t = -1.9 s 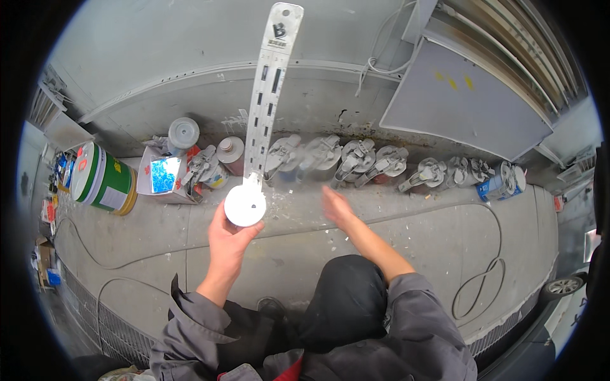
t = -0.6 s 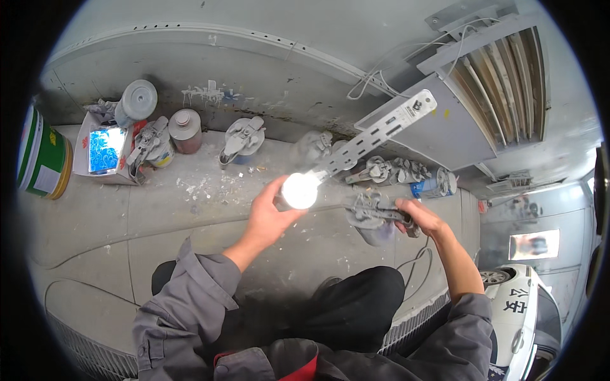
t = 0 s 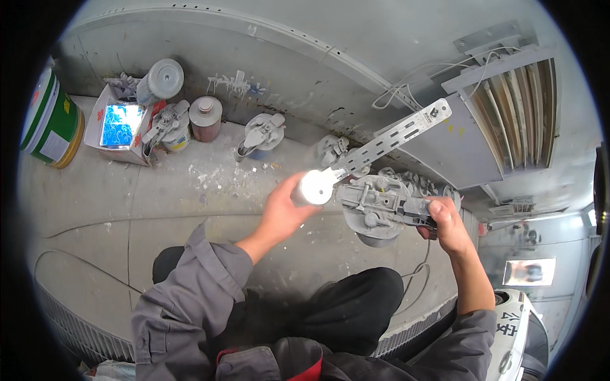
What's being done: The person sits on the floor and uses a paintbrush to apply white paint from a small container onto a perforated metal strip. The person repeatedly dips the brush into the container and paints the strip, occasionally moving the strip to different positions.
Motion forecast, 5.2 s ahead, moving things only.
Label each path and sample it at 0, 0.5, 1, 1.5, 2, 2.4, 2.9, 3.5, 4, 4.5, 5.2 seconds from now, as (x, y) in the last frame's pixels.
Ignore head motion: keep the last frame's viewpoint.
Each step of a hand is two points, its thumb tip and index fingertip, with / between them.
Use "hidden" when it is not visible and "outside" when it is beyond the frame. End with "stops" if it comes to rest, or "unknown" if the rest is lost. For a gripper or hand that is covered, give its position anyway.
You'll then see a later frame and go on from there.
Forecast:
small white paint cup: (314, 189) (320, 190) (320, 190) (321, 191) (321, 192) (321, 191) (321, 191) (322, 192) (301, 183) (247, 190) (329, 212)
perforated metal strip: (389, 141) (397, 143) (400, 144) (401, 146) (401, 147) (400, 144) (400, 146) (401, 146) (382, 125) (315, 86) (419, 178)
paint can with gray pouring lid: (378, 208) (379, 206) (379, 207) (380, 208) (378, 208) (379, 209) (379, 208) (379, 209) (385, 202) (294, 144) (300, 145)
left hand: (318, 208)/(307, 173) (325, 209)/(314, 174) (325, 210)/(315, 175) (326, 211)/(315, 175) (327, 211)/(317, 176) (327, 211)/(316, 175) (327, 211)/(316, 175) (328, 210)/(317, 176) (307, 204)/(294, 166) (261, 215)/(239, 173) (328, 230)/(327, 192)
right hand: (429, 202)/(421, 227) (426, 195)/(424, 223) (426, 196)/(425, 223) (422, 201)/(427, 224) (424, 196)/(426, 225) (426, 202)/(427, 224) (420, 202)/(427, 224) (424, 200)/(422, 224) (433, 220)/(408, 218) (291, 161)/(282, 162) (392, 184)/(387, 172)

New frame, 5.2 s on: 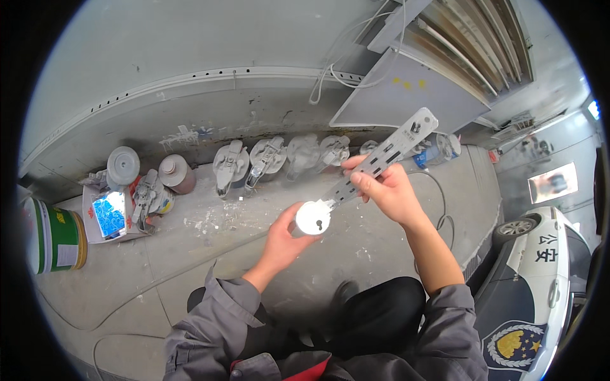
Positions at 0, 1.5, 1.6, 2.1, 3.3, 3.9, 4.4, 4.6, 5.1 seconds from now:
small white paint cup: (311, 219) (323, 212) (326, 213) (331, 214) (328, 213) (329, 213) (336, 218) (335, 215) (331, 215)
perforated metal strip: (379, 160) (424, 192) (440, 201) (414, 188) (440, 205) (417, 191) (424, 206) (413, 190) (434, 202)
left hand: (316, 237)/(303, 201) (332, 232)/(320, 199) (332, 232)/(322, 199) (336, 232)/(326, 199) stops
right hand: (351, 178)/(343, 167) (424, 185)/(413, 181) (436, 197)/(424, 191) (402, 188)/(393, 184) (439, 200)/(428, 192) (408, 190)/(399, 185) (394, 210)/(386, 206) (387, 199)/(379, 196) (423, 200)/(412, 194)

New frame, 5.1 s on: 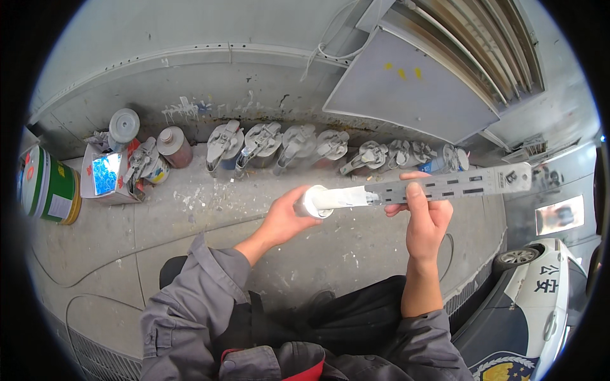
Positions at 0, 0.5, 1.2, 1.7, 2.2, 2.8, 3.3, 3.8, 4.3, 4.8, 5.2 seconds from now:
perforated metal strip: (422, 190) (428, 196) (421, 189) (415, 182) (407, 178) (423, 184) (396, 179) (416, 185) (400, 179) (408, 182) (409, 177)
right hand: (409, 185)/(398, 178) (387, 199)/(381, 190) (390, 192)/(381, 189) (390, 184)/(381, 180) (377, 182)/(370, 180) (427, 176)/(415, 170) (375, 177)/(367, 175) (401, 180)/(390, 176) (373, 179)/(367, 176) (375, 184)/(368, 179) (395, 175)/(384, 170)

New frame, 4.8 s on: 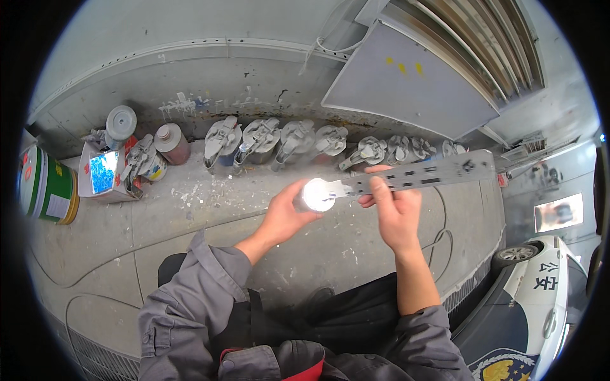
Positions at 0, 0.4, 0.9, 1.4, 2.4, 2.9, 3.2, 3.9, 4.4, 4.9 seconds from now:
small white paint cup: (315, 195) (313, 194) (320, 198) (325, 211) (313, 191) (319, 196) (317, 194) (320, 198) (315, 195) (321, 200)
perforated metal strip: (408, 176) (408, 172) (410, 176) (423, 190) (409, 181) (430, 190) (400, 178) (421, 188) (413, 181) (405, 185)
left hand: (320, 214)/(311, 182) (319, 214)/(310, 181) (323, 218)/(317, 183) (320, 231)/(325, 195) (318, 210)/(309, 177) (320, 217)/(316, 180) (321, 216)/(315, 179) (322, 219)/(318, 182) (318, 215)/(313, 180) (322, 220)/(319, 184)
right hand: (374, 178)/(366, 174) (394, 170)/(383, 165) (359, 188)/(351, 178) (378, 207)/(368, 198) (400, 177)/(392, 172) (392, 188)/(386, 178) (373, 179)/(366, 176) (388, 187)/(380, 180) (415, 174)/(404, 170) (371, 187)/(366, 180)

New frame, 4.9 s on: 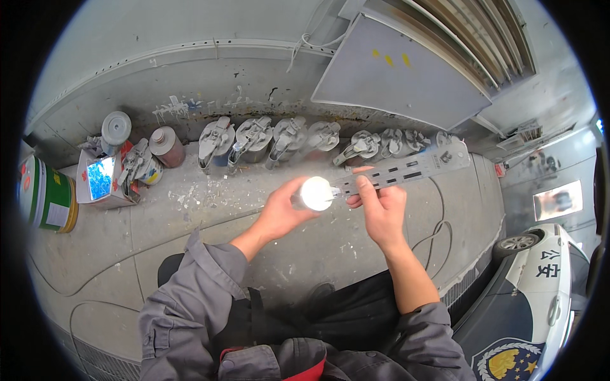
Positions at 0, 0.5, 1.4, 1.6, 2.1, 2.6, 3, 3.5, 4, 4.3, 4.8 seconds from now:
perforated metal strip: (396, 174) (417, 181) (414, 177) (406, 174) (410, 173) (407, 168) (411, 171) (395, 173) (410, 167) (410, 169) (399, 173)
right hand: (362, 178)/(356, 171) (408, 177)/(398, 170) (404, 172)/(394, 165) (372, 176)/(365, 171) (400, 168)/(390, 162) (382, 169)/(373, 162) (380, 172)/(370, 168) (360, 180)/(356, 175) (372, 174)/(366, 168) (371, 174)/(364, 170) (362, 181)/(358, 180)

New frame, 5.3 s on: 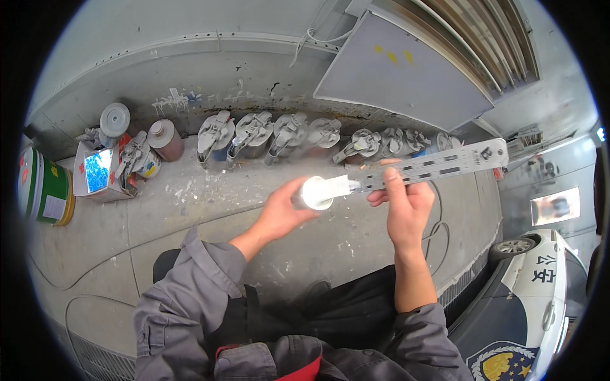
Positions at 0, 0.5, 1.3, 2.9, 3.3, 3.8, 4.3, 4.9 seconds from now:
small white paint cup: (314, 193) (310, 188) (312, 188) (325, 207) (321, 190) (314, 183) stops
perforated metal strip: (413, 170) (406, 171) (399, 173) (410, 179) (402, 167) (398, 181) (425, 180) (398, 168)
left hand: (316, 214)/(311, 179) (316, 208)/(309, 175) (317, 207)/(308, 175) (321, 227)/(325, 191) (318, 212)/(317, 176) (319, 200)/(307, 169) stops
right hand: (385, 172)/(377, 167) (397, 166)/(388, 163) (366, 176)/(359, 174) (368, 201)/(355, 193) (371, 173)/(365, 168) (369, 178)/(362, 176) (399, 176)/(391, 167) (383, 164)/(374, 163)

